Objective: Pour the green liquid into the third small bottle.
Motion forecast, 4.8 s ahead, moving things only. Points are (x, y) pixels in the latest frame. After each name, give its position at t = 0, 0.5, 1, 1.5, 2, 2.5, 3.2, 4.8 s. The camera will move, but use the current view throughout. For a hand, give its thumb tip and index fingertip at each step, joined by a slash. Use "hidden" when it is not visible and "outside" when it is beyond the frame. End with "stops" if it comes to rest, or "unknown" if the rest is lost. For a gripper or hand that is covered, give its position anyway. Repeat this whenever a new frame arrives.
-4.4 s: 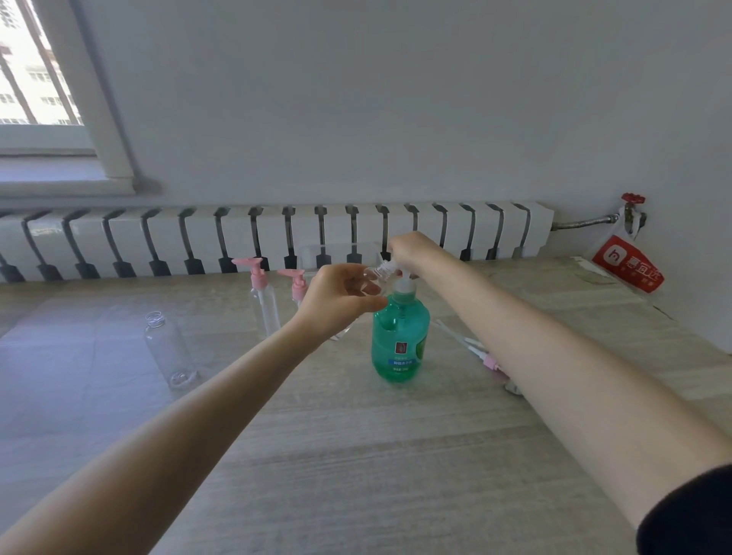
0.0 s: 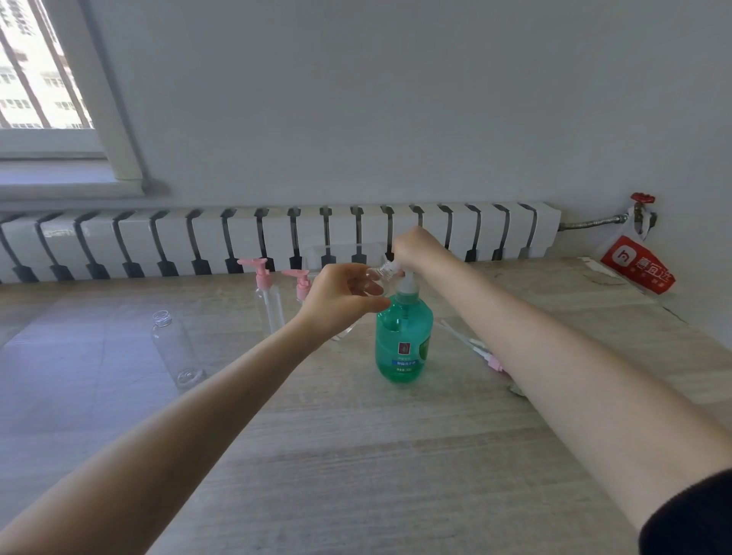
right hand: (400, 246)/(395, 251) (396, 263)/(401, 270) (399, 252)/(404, 261) (406, 255)/(408, 260) (404, 259)/(402, 268) (400, 256)/(399, 265) (407, 255)/(405, 261) (398, 257)/(401, 261)

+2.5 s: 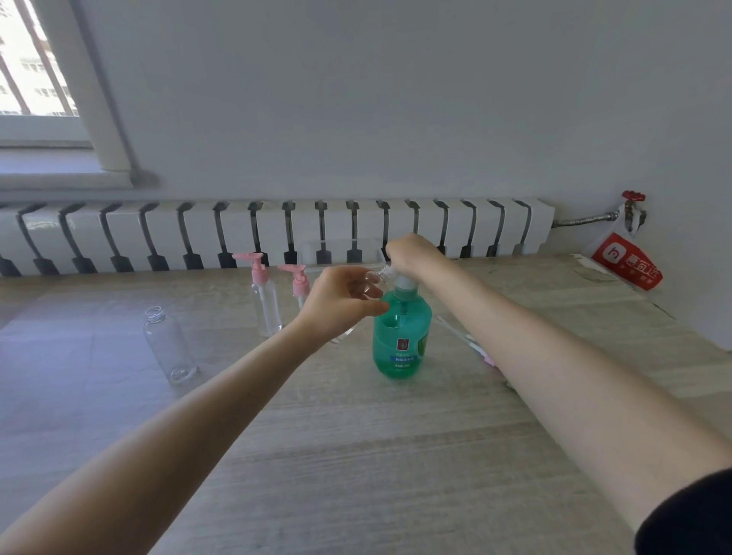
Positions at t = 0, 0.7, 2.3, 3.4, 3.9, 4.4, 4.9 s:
left hand: (386, 306)/(381, 283) (389, 302)/(389, 279) (386, 303)/(381, 286) (391, 305)/(366, 247) (367, 313)/(364, 277) (364, 308)/(362, 273) (361, 314)/(359, 279)
right hand: (398, 251)/(397, 261) (405, 251)/(404, 257) (396, 253)/(399, 257) (362, 289)/(364, 274) (401, 216)/(386, 229) (400, 239)/(387, 237) (404, 254)/(401, 260)

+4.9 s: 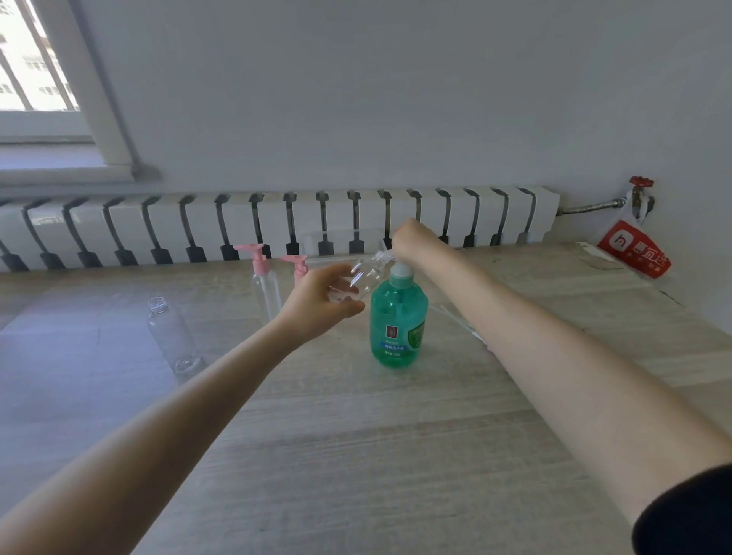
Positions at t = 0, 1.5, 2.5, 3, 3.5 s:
right hand: (405, 243)/(402, 248) (397, 243)/(405, 238) (396, 239)/(407, 224) unknown

